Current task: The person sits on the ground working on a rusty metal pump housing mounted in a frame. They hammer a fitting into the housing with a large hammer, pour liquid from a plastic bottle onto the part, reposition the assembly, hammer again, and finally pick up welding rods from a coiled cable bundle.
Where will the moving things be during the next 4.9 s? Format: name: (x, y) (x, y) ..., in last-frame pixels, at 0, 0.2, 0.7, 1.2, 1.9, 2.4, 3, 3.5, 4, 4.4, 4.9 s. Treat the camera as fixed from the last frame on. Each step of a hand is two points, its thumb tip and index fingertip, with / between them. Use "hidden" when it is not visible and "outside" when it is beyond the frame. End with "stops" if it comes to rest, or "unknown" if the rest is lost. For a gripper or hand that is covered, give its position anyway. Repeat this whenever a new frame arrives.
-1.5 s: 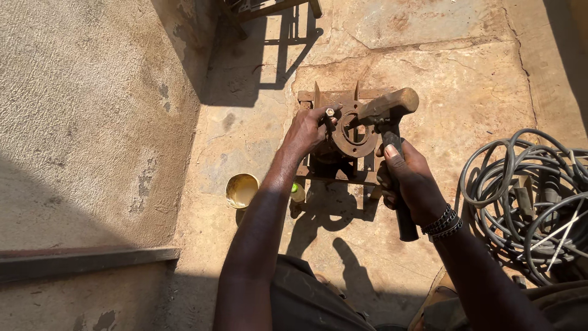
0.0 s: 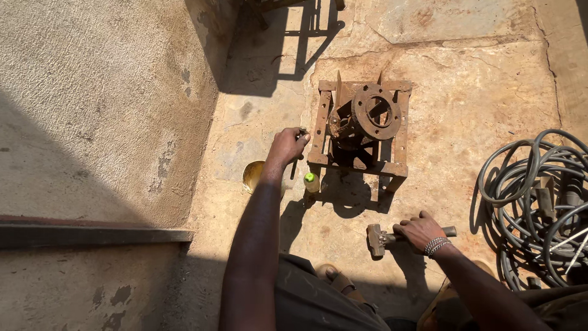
long steel bolt: (298, 154) (292, 168) (319, 226) stops
plastic bottle with green cap: (311, 184) (311, 184) (311, 184) (311, 182) (297, 145) (311, 139) (310, 141) (312, 134) (299, 187) (303, 198) (297, 200)
left hand: (310, 136)/(305, 138) (304, 162)/(298, 165) (307, 204)/(299, 189) (324, 186)/(307, 167) (301, 157)/(288, 135) (306, 149)/(301, 135) (307, 150)/(299, 140) (307, 151)/(299, 136) (299, 195)/(292, 177) (292, 200)/(293, 193) (288, 195)/(287, 189)
right hand: (404, 228)/(393, 224) (392, 226)/(393, 216) (392, 200)/(392, 190) (455, 224)/(445, 186) (441, 213)/(425, 175) (462, 216)/(447, 180) (459, 218)/(446, 181) (459, 216)/(446, 180) (444, 208)/(433, 177) stops

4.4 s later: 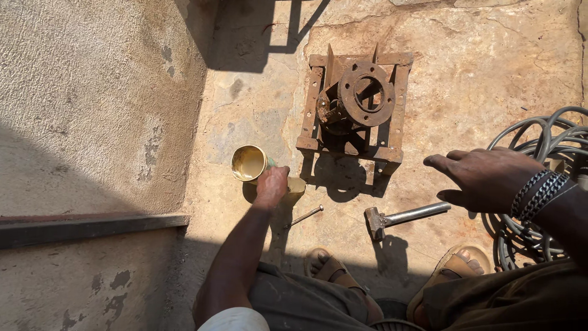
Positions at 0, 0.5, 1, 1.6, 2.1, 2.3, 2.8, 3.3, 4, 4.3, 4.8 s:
left hand: (284, 183)/(285, 176) (281, 177)/(280, 172) (311, 134)/(300, 124) (331, 143)/(315, 135) (337, 162)/(330, 130) (331, 177)/(321, 143) (312, 171)/(308, 142) (310, 173)/(306, 141) (320, 181)/(316, 147) (322, 194)/(322, 159) (392, 216)/(401, 184)
right hand: (440, 198)/(434, 163) (441, 199)/(431, 164) (393, 153)/(398, 149) (408, 131)/(407, 139) (354, 129)/(369, 95) (354, 117)/(371, 85) (361, 105)/(367, 73) (354, 125)/(361, 90) (450, 199)/(422, 142) (564, 174)/(578, 102) outside

